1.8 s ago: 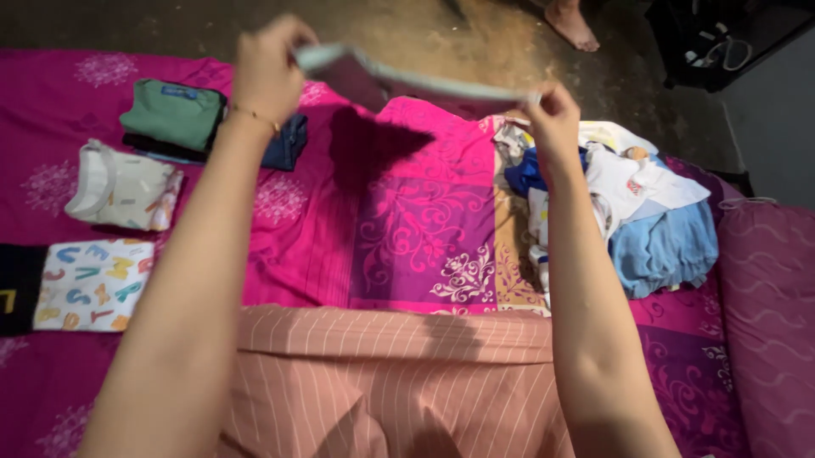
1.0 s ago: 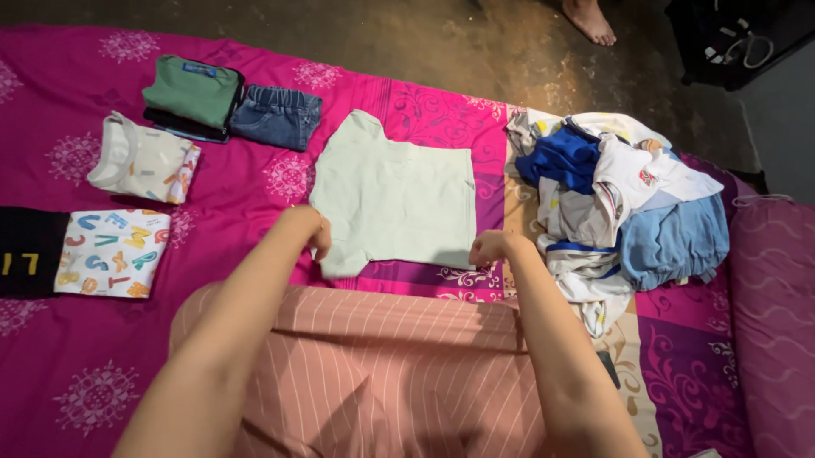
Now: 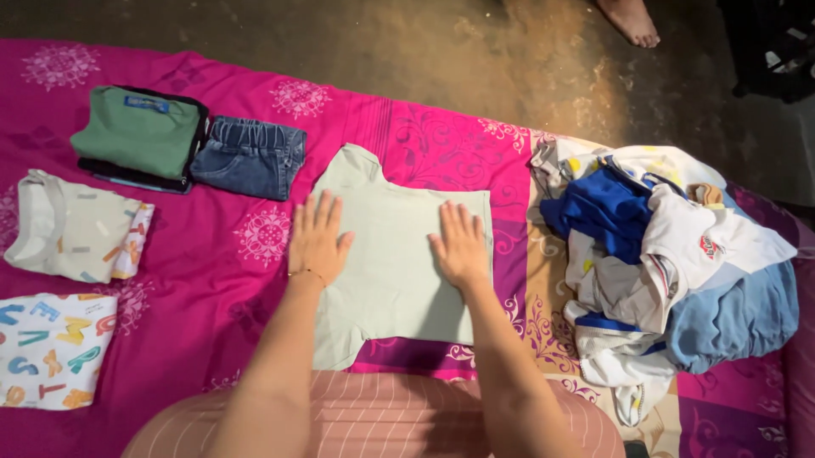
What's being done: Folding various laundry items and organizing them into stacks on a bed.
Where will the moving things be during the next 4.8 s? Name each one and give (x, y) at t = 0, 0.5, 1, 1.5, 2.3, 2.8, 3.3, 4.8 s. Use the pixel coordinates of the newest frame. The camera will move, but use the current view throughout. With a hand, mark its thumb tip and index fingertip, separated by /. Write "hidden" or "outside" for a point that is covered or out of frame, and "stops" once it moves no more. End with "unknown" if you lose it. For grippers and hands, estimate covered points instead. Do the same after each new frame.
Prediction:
pale mint green T-shirt: (392, 261) (387, 257) (386, 266) (385, 250) (400, 228) (398, 231) (399, 230) (401, 245)
left hand: (353, 235)/(339, 198) (317, 255)/(306, 217) (335, 374)/(341, 327) (316, 301)/(319, 283) (328, 247)/(295, 234) (318, 264)/(298, 253) (376, 258)/(345, 227) (343, 282)/(319, 255)
right hand: (429, 237)/(444, 205) (456, 262)/(476, 231) (447, 341)/(457, 307) (473, 302)/(473, 293) (485, 255)/(497, 258) (480, 263)/(497, 261) (391, 279)/(405, 240) (436, 305)/(457, 275)

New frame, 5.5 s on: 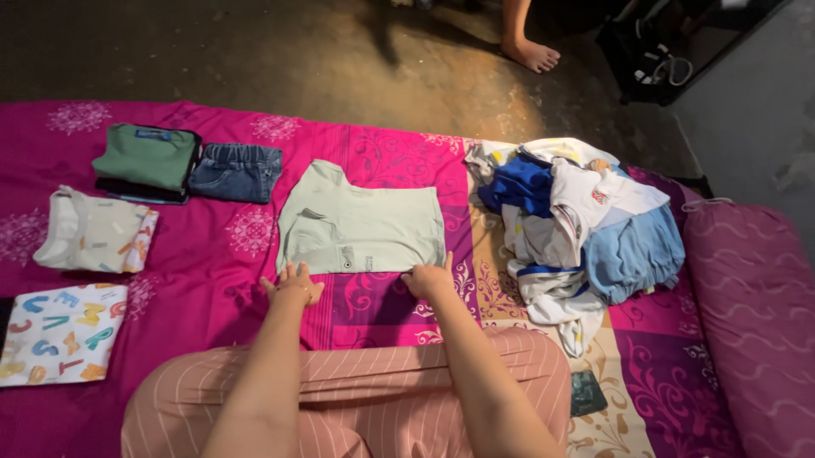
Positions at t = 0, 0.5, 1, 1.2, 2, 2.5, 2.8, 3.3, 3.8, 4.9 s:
pale mint green T-shirt: (360, 229) (369, 220) (360, 222) (343, 229) (346, 227) (347, 220) (348, 223) (353, 216) (372, 222) (369, 221)
left hand: (321, 282)/(300, 261) (322, 213)/(316, 207) (321, 190)/(321, 181) (295, 203)/(290, 193) (283, 260)/(275, 256) (290, 250)/(280, 242) (322, 272)/(317, 238) (324, 252)/(321, 238) (325, 198)/(335, 179) (325, 196)/(323, 187)
right hand: (402, 276)/(418, 275) (421, 232)/(421, 217) (409, 228)/(405, 191) (390, 222)/(381, 186) (307, 231)/(305, 222) (328, 260)/(321, 234) (331, 270)/(323, 238) (359, 250)/(361, 223) (400, 225)/(405, 200) (415, 213)/(422, 196)

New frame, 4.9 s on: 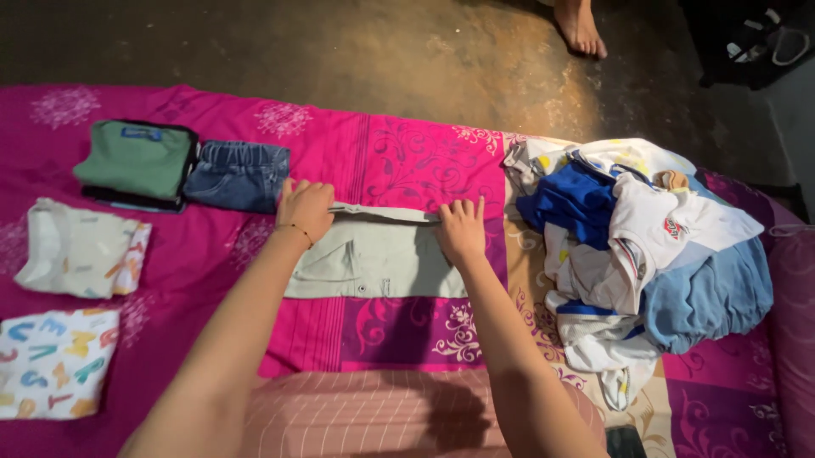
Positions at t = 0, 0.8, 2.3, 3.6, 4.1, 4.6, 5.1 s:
pale mint green T-shirt: (378, 252) (375, 265) (372, 264) (376, 269) (376, 267) (381, 268) (383, 265)
left hand: (329, 214)/(326, 203) (331, 276)/(317, 266) (324, 255)/(318, 221) (288, 224)/(316, 235) (318, 244)/(309, 235) stops
right hand: (434, 230)/(443, 210) (450, 271)/(453, 255) (414, 261)/(435, 231) (336, 260)/(341, 260) (331, 260)/(350, 245) (342, 260)/(360, 242) (348, 272)/(362, 237)

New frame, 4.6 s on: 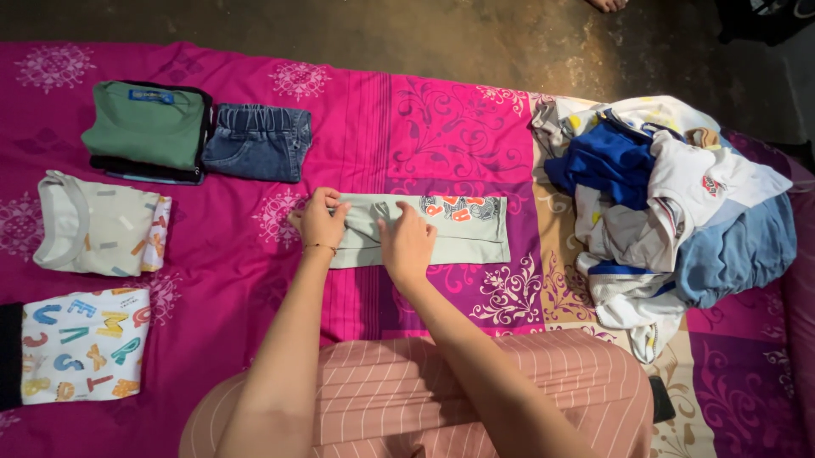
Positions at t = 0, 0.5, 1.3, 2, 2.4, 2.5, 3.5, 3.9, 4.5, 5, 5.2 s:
pale mint green T-shirt: (415, 230) (416, 228) (398, 227) (382, 223) (383, 227) (382, 226) (368, 223) (354, 219) (341, 223) stops
left hand: (347, 204)/(336, 196) (347, 206)/(336, 197) (370, 206)/(354, 178) (410, 208)/(396, 199) (422, 219)/(407, 189) (425, 225)/(417, 193) (395, 198)/(392, 202) (346, 204)/(340, 207) (313, 215)/(305, 215) (337, 218)/(334, 200) (354, 223)/(350, 192)
right hand: (379, 223)/(396, 204) (384, 235)/(395, 200) (475, 223)/(492, 218) (431, 232)/(435, 213) (429, 241)/(433, 211) (428, 244)/(430, 213) (411, 228)/(425, 204) (380, 226)/(381, 204) (342, 241)/(343, 204) (357, 239)/(346, 204) (370, 243)/(368, 212)

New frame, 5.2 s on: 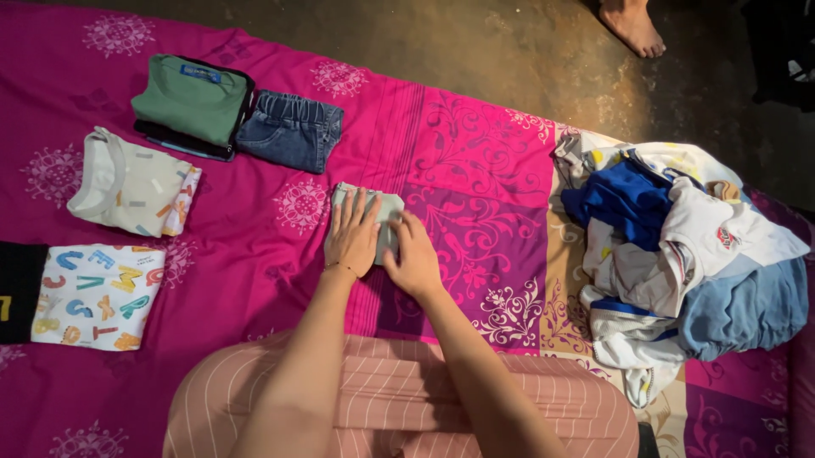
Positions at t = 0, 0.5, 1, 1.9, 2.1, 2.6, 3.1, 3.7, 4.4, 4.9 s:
pale mint green T-shirt: (368, 223) (369, 226) (368, 224) (369, 225) (370, 224) (372, 222) (390, 177) (402, 226) (405, 222) (404, 233)
left hand: (377, 226)/(379, 195) (380, 223)/(381, 196) (383, 226)/(379, 193) (401, 252)/(373, 193) (401, 252)/(374, 192) (399, 250)/(373, 192) (336, 160)/(383, 162) (378, 236)/(377, 218) (370, 251)/(365, 241) (373, 233)/(358, 229)
right hand: (391, 247)/(394, 216) (379, 263)/(386, 245) (390, 263)/(393, 245) (389, 211)/(391, 199) (388, 211)/(395, 199) (389, 207)/(411, 202) (388, 201)/(399, 188) (389, 257)/(394, 223) (430, 252)/(435, 254) (431, 256)/(442, 243)

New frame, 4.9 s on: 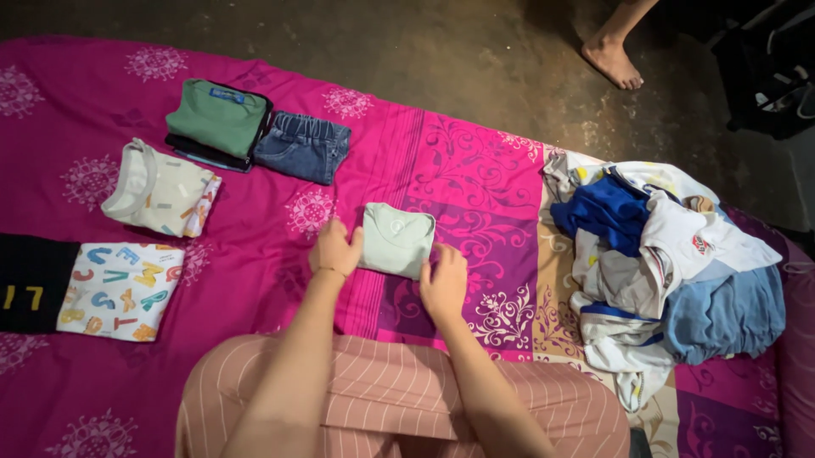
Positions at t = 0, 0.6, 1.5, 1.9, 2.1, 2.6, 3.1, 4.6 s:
pale mint green T-shirt: (396, 240) (391, 234) (385, 228) (326, 183) (286, 153) (225, 110) (216, 109) (224, 118)
left hand: (368, 241)/(353, 238) (386, 249)/(379, 214) (375, 234)/(366, 228) (315, 191)/(297, 178) (273, 160)/(252, 144) (196, 127)/(195, 106) (195, 125)/(193, 112) (369, 174)/(339, 144)
right hand: (420, 260)/(431, 249) (392, 254)/(399, 221) (399, 235)/(402, 228) (350, 196)/(348, 189) (318, 175)/(311, 163) (264, 136)/(260, 123) (251, 137)/(255, 123) (416, 173)/(434, 151)

